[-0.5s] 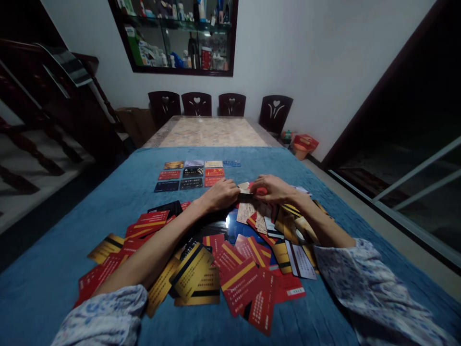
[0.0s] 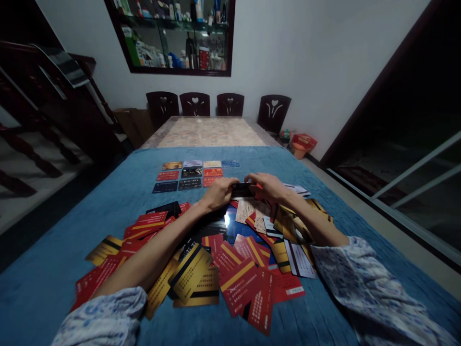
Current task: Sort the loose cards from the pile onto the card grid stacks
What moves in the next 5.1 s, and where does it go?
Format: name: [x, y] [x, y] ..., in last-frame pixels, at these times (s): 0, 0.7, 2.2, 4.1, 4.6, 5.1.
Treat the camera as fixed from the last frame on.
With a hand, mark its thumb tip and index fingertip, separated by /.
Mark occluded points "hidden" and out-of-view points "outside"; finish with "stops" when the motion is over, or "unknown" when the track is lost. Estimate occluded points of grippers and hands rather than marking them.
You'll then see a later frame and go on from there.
black card with gold lettering and pale back: [243, 190] [241, 189] [237, 193] [186, 169] stops
left hand: [230, 189]/[240, 184] [230, 195]/[236, 184] [229, 200]/[233, 191] [183, 179]/[188, 172] stops
right hand: [252, 186]/[244, 182] [248, 199]/[240, 182] [246, 201]/[242, 187] [200, 176]/[199, 172] stops

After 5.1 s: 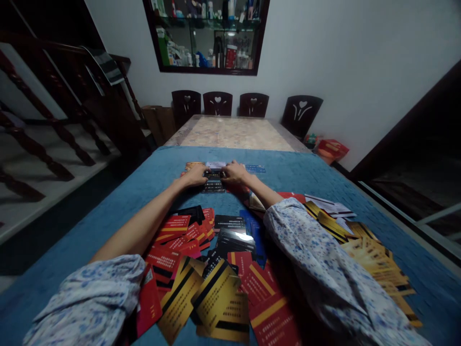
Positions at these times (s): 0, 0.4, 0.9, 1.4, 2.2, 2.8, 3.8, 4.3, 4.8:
red card with gold stripe: [176, 222] [176, 222] [176, 222] [176, 222] [174, 226] [173, 225] [176, 207] [176, 205] [182, 202]
left hand: [205, 179]/[211, 173] [202, 179]/[209, 175] [195, 186]/[200, 182] [177, 206]/[183, 201] [166, 232]/[174, 220] [167, 230]/[173, 226] [164, 213]/[177, 202] [168, 211]/[174, 196] [175, 212]/[178, 192]
right hand: [222, 180]/[221, 175] [223, 180]/[221, 174] [218, 183]/[213, 180] [195, 209]/[191, 205] [189, 232]/[186, 225] [184, 229]/[183, 224] [192, 206]/[180, 198] [192, 208]/[182, 194] [194, 208]/[189, 192]

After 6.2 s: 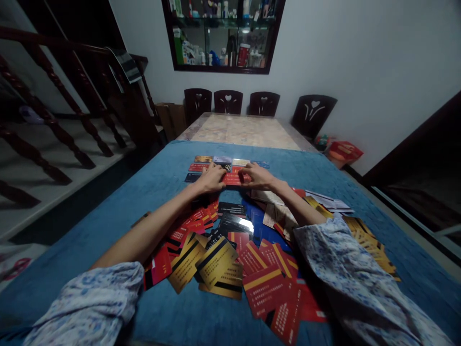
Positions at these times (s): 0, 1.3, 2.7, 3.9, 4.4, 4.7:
red card with gold stripe: [232, 179] [242, 178] stops
left hand: [224, 185]/[227, 177] [233, 185]/[232, 183] [201, 185]/[205, 188] [174, 205]/[193, 203] [184, 201]/[193, 199] [182, 207]/[191, 199]
right hand: [241, 185]/[241, 179] [251, 184]/[250, 183] [246, 180]/[243, 176] [203, 205]/[198, 201] [201, 203]/[201, 196] [201, 203]/[200, 197]

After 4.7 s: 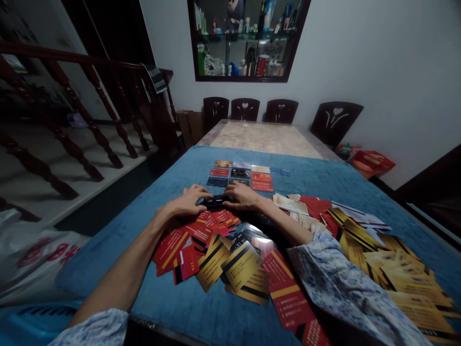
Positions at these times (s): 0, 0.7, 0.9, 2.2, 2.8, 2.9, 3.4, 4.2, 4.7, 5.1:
dark navy card: [215, 201] [215, 198] [215, 195] [214, 187] [214, 186] [214, 185] [214, 181] stops
left hand: [205, 207]/[213, 200] [206, 194]/[210, 196] [203, 192]/[211, 191] [205, 194]/[211, 180] [204, 195]/[209, 184] [204, 193]/[209, 183] [206, 187]/[210, 180] [209, 187]/[213, 181] [209, 187]/[211, 179] [208, 186]/[211, 183]
right hand: [222, 205]/[221, 199] [224, 197]/[219, 194] [226, 194]/[220, 188] [225, 196]/[220, 181] [221, 196]/[221, 183] [221, 195]/[222, 184] [223, 189]/[223, 180] stops

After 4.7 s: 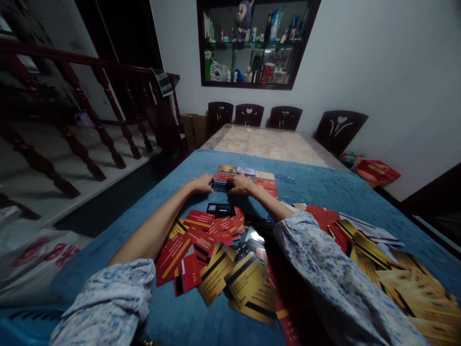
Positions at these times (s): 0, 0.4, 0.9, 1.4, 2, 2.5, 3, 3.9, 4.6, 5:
red card with gold stripe: [200, 220] [200, 220] [200, 220] [200, 220] [199, 221] [199, 218] [199, 213] [200, 203] [200, 201] [202, 198]
left hand: [212, 192]/[214, 184] [212, 191]/[214, 188] [203, 195]/[208, 188] [194, 215]/[200, 209] [189, 228]/[200, 214] [188, 222]/[198, 213] [192, 215]/[195, 213] [193, 203]/[197, 202] [192, 206]/[203, 195] [193, 205]/[202, 192]
right hand: [229, 193]/[227, 187] [228, 193]/[227, 186] [228, 194]/[227, 185] [216, 207]/[211, 202] [211, 228]/[205, 219] [209, 225]/[206, 217] [207, 219]/[205, 215] [214, 203]/[204, 198] [216, 207]/[204, 195] [216, 205]/[205, 193]

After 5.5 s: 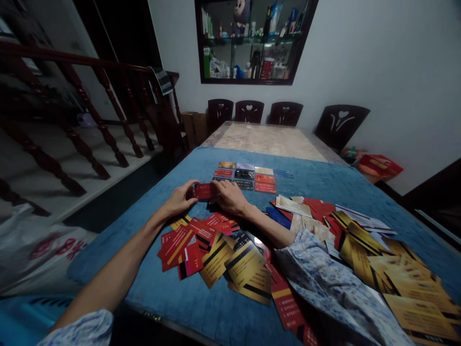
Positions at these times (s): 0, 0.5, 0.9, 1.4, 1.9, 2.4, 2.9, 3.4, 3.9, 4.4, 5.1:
red card with gold stripe: [204, 191] [204, 192] [208, 191] [231, 188] [254, 185] [264, 185] stops
left hand: [197, 200]/[200, 184] [199, 200]/[201, 187] [201, 198]/[205, 186] [222, 195]/[227, 185] [246, 191]/[249, 184] [255, 190]/[257, 185] [255, 190]/[254, 189] [256, 191]/[258, 186] [256, 191]/[258, 188] [250, 186]/[252, 188] [213, 189]/[215, 192]
right hand: [216, 196]/[210, 183] [214, 200]/[212, 185] [218, 199]/[217, 185] [241, 196]/[239, 184] [264, 193]/[263, 187] [272, 191]/[272, 187] [272, 192]/[273, 189] [273, 193]/[272, 188] [272, 192]/[270, 189] [272, 193]/[271, 189] [269, 185]/[266, 187]

